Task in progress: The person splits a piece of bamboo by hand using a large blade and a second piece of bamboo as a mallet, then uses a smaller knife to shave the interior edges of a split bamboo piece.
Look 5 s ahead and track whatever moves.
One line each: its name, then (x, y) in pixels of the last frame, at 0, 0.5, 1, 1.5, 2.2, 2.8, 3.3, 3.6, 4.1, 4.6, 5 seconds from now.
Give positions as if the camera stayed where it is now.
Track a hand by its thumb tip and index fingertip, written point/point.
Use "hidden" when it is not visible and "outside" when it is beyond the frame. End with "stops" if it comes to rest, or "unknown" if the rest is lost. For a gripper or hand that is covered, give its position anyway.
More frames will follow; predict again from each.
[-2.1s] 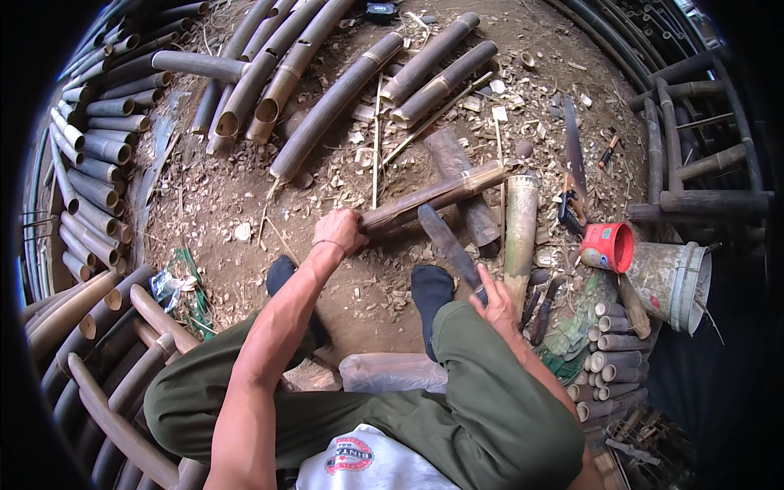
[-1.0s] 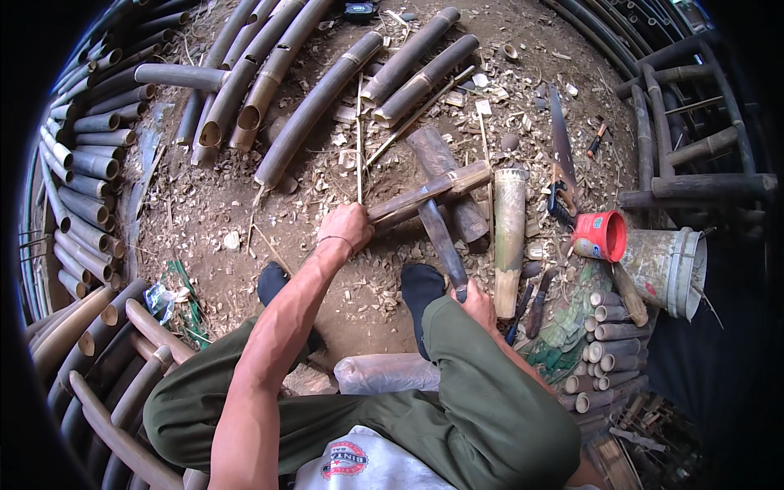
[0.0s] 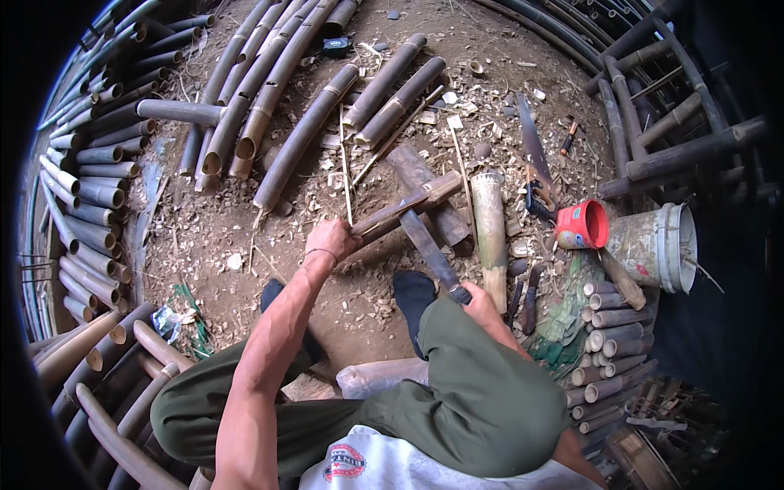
split brown bamboo tube: (394, 213) (415, 205) (415, 205) (415, 205) (415, 205) (415, 205) (415, 205) (415, 205) (416, 210) (402, 214) (319, 164)
large machete with wooden handle: (435, 257) (426, 250) (445, 236) (422, 147) (393, 210) (391, 217) (397, 222) (400, 215) (418, 212) (442, 273) (384, 212)
thick green bamboo mallet: (491, 238) (491, 238) (491, 238) (491, 238) (523, 248) (528, 235) (514, 227) (544, 218) (512, 237) (497, 241) (497, 241)
thin bamboo strip: hidden (420, 198) (331, 180) (344, 168) stops
left hand: (363, 243)/(353, 234) (383, 186)/(371, 188) (306, 207)/(298, 211) (429, 203)/(418, 203) (371, 237)/(341, 238) (372, 243)/(343, 243) (380, 252)/(351, 251) (387, 243)/(356, 241) (413, 244)/(382, 244) (422, 231)/(401, 236) (268, 79)/(308, 93)
right hand: (448, 299)/(456, 291) (435, 291)/(451, 280) (439, 281)/(455, 270) (476, 252)/(512, 216) (522, 260)/(527, 247) (523, 267)/(528, 243) (491, 271)/(517, 233) (504, 253)/(540, 222) (491, 265)/(528, 237) (440, 301)/(427, 278) (419, 276)/(411, 232)

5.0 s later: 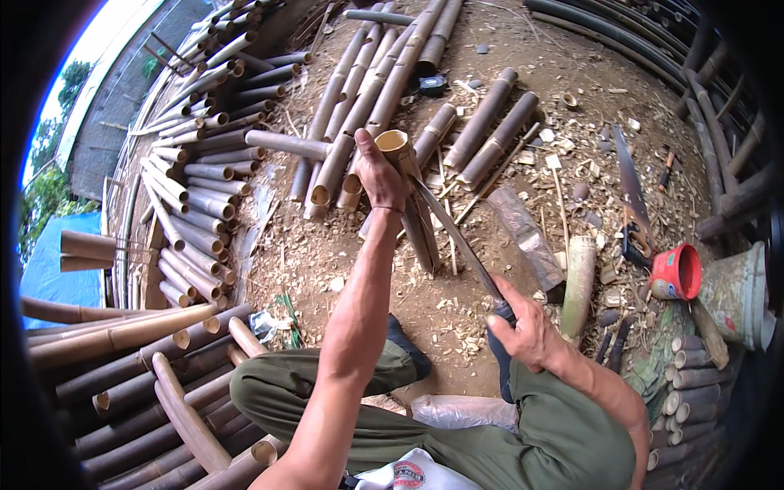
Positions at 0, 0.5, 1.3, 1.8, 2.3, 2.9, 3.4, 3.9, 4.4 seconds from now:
split brown bamboo tube: (413, 208) (417, 232) (516, 241) (506, 255) (500, 255) (503, 254) (478, 258) stops
large machete with wooden handle: (472, 257) (493, 264) (590, 300) (581, 301) (613, 281) (607, 286) stops
thick green bamboo mallet: (578, 288) (578, 288) (578, 288) (578, 288) (578, 288) (578, 288) (578, 288) (589, 280) (639, 278)
blue-handled chisel knife: (604, 345) (604, 345) (604, 345) (604, 345) (604, 345) (584, 388) (610, 340) (558, 282) (554, 289)
left hand: (358, 131)/(400, 141) (390, 147)/(445, 187) (528, 245)/(517, 221) (497, 236)/(496, 232) (463, 291)/(457, 250) (461, 290)/(463, 248) (615, 359)/(628, 346) (583, 290)/(572, 285) (575, 297)/(566, 290)
right hand: (497, 321)/(496, 278) (539, 310)/(529, 273) (581, 339)/(586, 325) (572, 347)/(589, 333) (602, 317)/(619, 304) (567, 408)/(577, 409) (657, 378)/(626, 389) (578, 330)/(598, 318) (628, 382)/(640, 332)

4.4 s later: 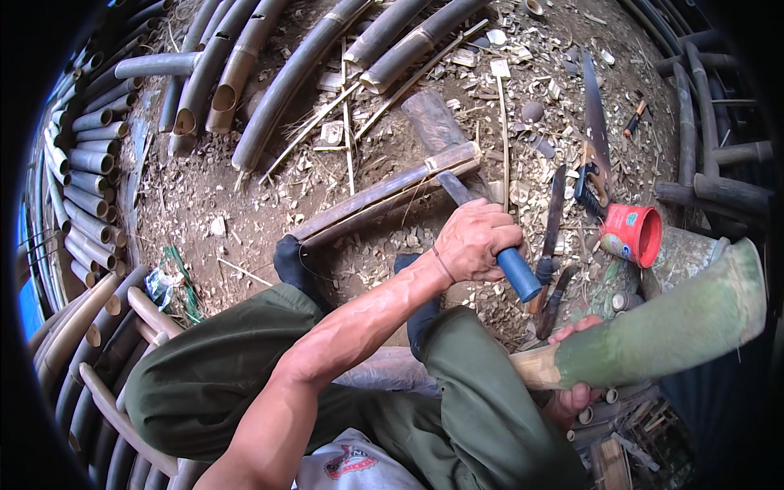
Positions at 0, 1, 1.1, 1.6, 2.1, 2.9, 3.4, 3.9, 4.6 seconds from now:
thick green bamboo mallet: (649, 333) (637, 327) (610, 317) (619, 244) (543, 211) (610, 172) (658, 173) (622, 110) (692, 168)
blue-handled chisel knife: (488, 235) (504, 204) (503, 203) (456, 224) (438, 225) (431, 111) (445, 110) (475, 122) (462, 131)
left hand: (517, 256)/(506, 247) (513, 222)/(508, 208) (511, 224)/(507, 209) (493, 244)/(475, 245) (468, 246)/(456, 247) (455, 71)/(448, 87) (484, 104)/(473, 120) (501, 125)/(489, 130) (503, 138)/(484, 136)
right hand: (576, 388)/(596, 316) (543, 361)/(577, 297) (530, 357)/(566, 297) (555, 298)/(580, 253) (506, 248)/(525, 213) (608, 251)/(600, 196) (689, 255)/(634, 170) (617, 174)/(653, 56) (616, 206)/(655, 113)

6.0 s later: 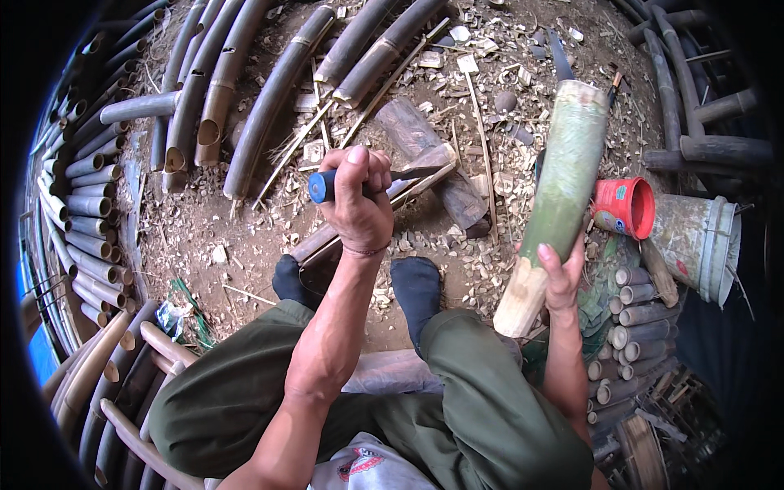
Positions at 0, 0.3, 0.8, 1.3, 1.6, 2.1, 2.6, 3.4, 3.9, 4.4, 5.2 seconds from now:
thick green bamboo mallet: (559, 206) (565, 206) (453, 235) (584, 224) (599, 253) (616, 264) (640, 306) (449, 249) (568, 210) (554, 217) (511, 200)
blue-handled chisel knife: (361, 180) (370, 198) (353, 198) (452, 188) (476, 236) (473, 229) (483, 217) (394, 246) (356, 199) (378, 206) (603, 255)
left hand: (354, 152)/(361, 169) (378, 174)/(381, 188) (376, 172)/(375, 191) (474, 176)/(468, 135) (525, 284)/(520, 262) (505, 275)/(510, 257) (520, 253)/(515, 233) (418, 238)/(407, 240) (373, 185)/(373, 201) (408, 188)/(406, 200) (554, 307)/(590, 294)
right hand: (543, 245)/(554, 206) (549, 244)/(556, 211) (462, 276)/(481, 217) (556, 272)/(578, 234) (565, 309)/(584, 262) (569, 330)/(587, 276) (559, 362)/(585, 288) (453, 289)/(464, 232) (554, 240)/(553, 217) (521, 249)/(525, 225) (607, 239)/(593, 225)

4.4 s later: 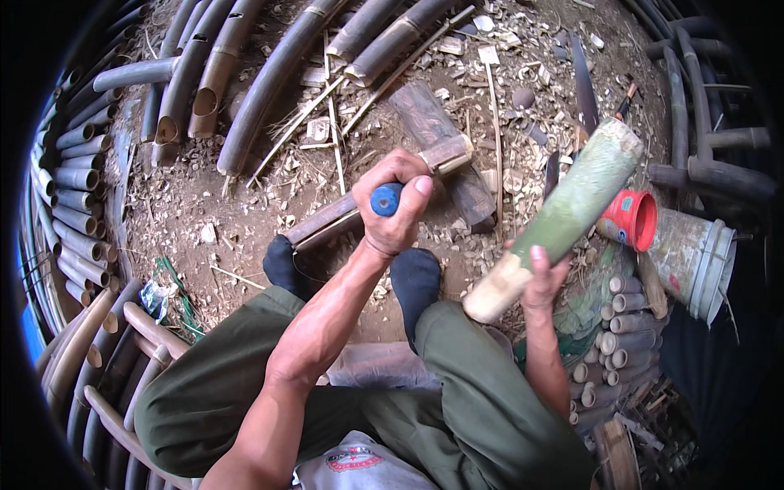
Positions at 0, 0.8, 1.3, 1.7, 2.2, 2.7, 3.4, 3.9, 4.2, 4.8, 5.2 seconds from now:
split brown bamboo tube: (355, 206) (355, 206) (376, 256) (339, 330) (349, 304) (340, 294) (341, 293) (338, 288) (341, 291) (342, 296) (355, 297)
thick green bamboo mallet: (564, 220) (520, 201) stops
blue-handled chisel knife: (390, 196) (611, 264) (648, 350) (431, 405) (429, 416) (422, 396) (343, 278) (331, 259) (330, 250) (319, 240) (410, 405)
left hand: (425, 179)/(420, 191) (564, 314)/(602, 305) (384, 279)/(373, 261) (325, 317)/(374, 314) (352, 308)/(383, 299) (344, 307)/(375, 301) (347, 306)/(377, 300) (351, 304)/(378, 299) (353, 305)/(378, 302) (341, 303)/(380, 296) (349, 303)/(398, 303)
right hand: (530, 251)/(534, 225) (617, 250)/(604, 235) (619, 413)/(649, 362) (451, 448)/(453, 422) (449, 457)/(444, 432) (439, 429)/(431, 406) (361, 308)/(362, 279) (355, 292)/(347, 262) (350, 277)/(345, 250) (336, 267)/(339, 235) (426, 431)/(419, 403)

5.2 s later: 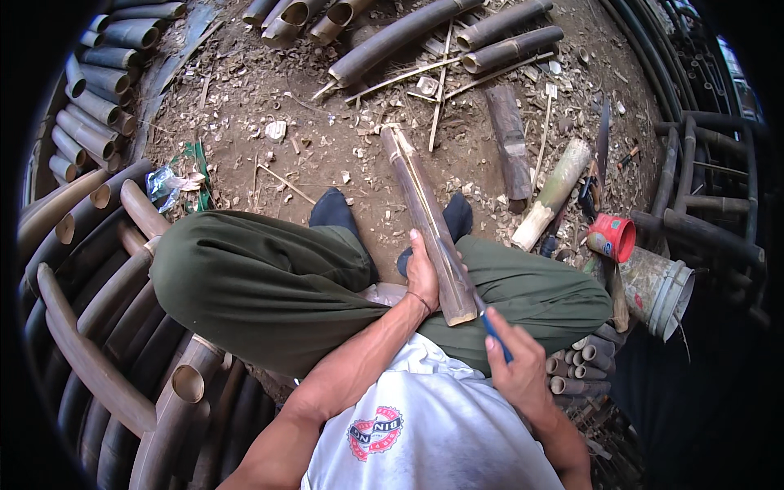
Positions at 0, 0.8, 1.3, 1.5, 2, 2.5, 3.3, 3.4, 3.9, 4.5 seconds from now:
split brown bamboo tube: (428, 223) (423, 217) (424, 218) (423, 220) (417, 216) (423, 214) (422, 216) (420, 213) (418, 207) (428, 218)
blue-handled chisel knife: (483, 314) (459, 263) (444, 224) (439, 210) (424, 185) (455, 182) (438, 181) (435, 180) (429, 152) (484, 262)
left hand: (407, 233)/(445, 245) (413, 230)/(440, 246) (416, 229)/(437, 236) (416, 227)/(435, 237) (410, 228)/(429, 236) (415, 223)/(428, 234) (425, 228)/(419, 243) (425, 225)/(418, 241) (415, 217)/(421, 233) (406, 223)/(448, 239)
right hand: (493, 341)/(494, 309) (469, 291)/(467, 264) (452, 239)/(451, 216) (451, 234)/(450, 210) (428, 196)/(429, 176) (460, 211)/(461, 185) (444, 211)/(444, 191) (440, 204)/(440, 184) (430, 177)/(427, 161) (498, 302)/(503, 268)

